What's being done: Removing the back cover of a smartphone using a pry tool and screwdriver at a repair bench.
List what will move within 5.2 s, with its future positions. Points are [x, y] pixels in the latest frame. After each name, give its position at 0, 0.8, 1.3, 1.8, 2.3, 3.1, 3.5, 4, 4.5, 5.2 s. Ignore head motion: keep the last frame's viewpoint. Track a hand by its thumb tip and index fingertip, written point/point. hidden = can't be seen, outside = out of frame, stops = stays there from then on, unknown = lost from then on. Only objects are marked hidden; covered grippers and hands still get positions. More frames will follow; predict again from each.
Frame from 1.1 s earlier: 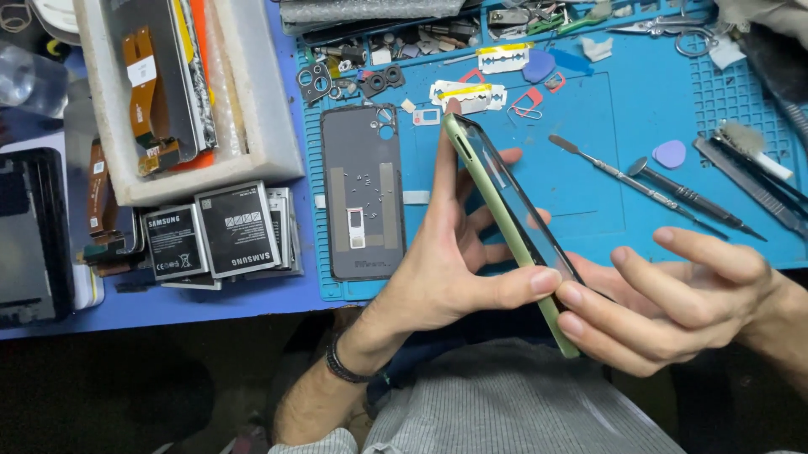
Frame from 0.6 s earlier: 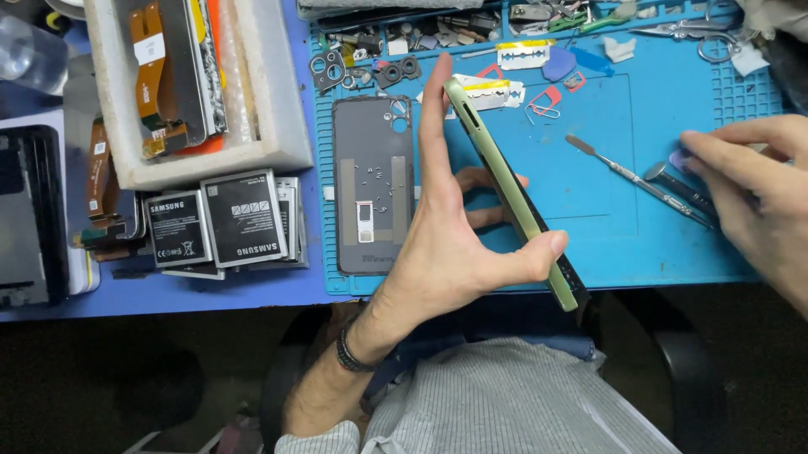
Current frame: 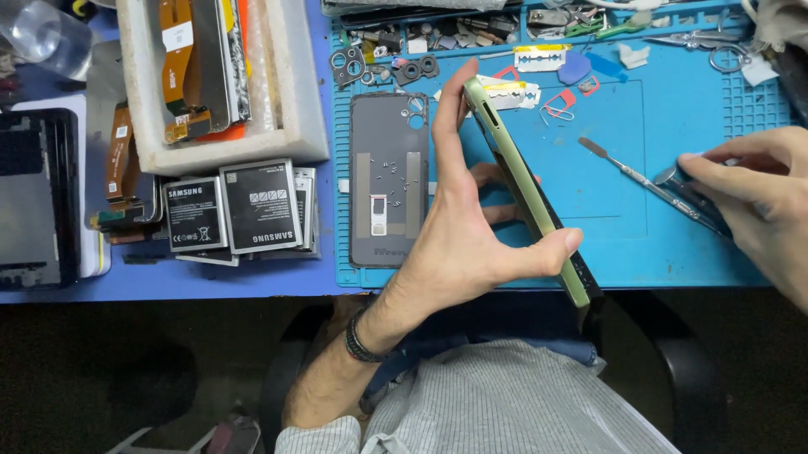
green phone housing frame: [525, 190] [528, 190] [527, 185] [533, 190] [536, 192] [561, 193] [516, 201] [525, 206] [539, 205] [628, 198]
black smartphone body with screen and battery: [540, 202] [528, 209] [524, 202] [530, 206] [535, 208] [564, 205] [535, 197] [546, 189] [563, 191] [628, 201]
light purple pry pick: [664, 171] [610, 184] [586, 200] [596, 210] [601, 183] [629, 155] [662, 152] [693, 149] stops
left hand: [573, 235]/[471, 65] [583, 248]/[467, 75] [595, 244]/[489, 93] [601, 258]/[516, 101] [610, 268]/[540, 111] [624, 274]/[577, 117] [582, 252]/[452, 74] [585, 293]/[461, 92] [591, 303]/[468, 77] [494, 202]/[583, 149]
right hand: [706, 186]/[682, 157] [590, 195]/[604, 142] [576, 210]/[613, 191] [582, 221]/[617, 209] [591, 197]/[634, 178] [620, 167]/[659, 129] [688, 154]/[697, 142] [574, 314]/[566, 159] [597, 302]/[589, 173] [735, 158]/[575, 197]

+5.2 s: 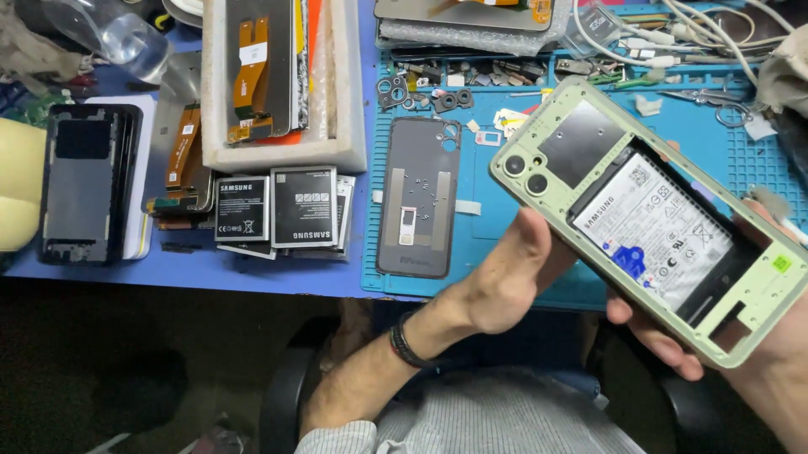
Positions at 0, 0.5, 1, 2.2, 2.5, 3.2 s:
green phone housing frame: [650, 224] [589, 213] [601, 232] [597, 213] [634, 189] [620, 192]
black smartphone body with screen and battery: [650, 227] [588, 224] [588, 236] [565, 238] [550, 209] [348, 278]
left hand: [533, 214]/[611, 178] [580, 278]/[562, 158] [611, 296]/[546, 128] [591, 257]/[520, 103] [572, 239]/[514, 110] [263, 248]/[362, 187]
right hand: [749, 194]/[599, 222] [635, 314]/[630, 188] [620, 310]/[634, 189] [614, 294]/[617, 205] [646, 276]/[657, 192] [614, 255]/[593, 173]

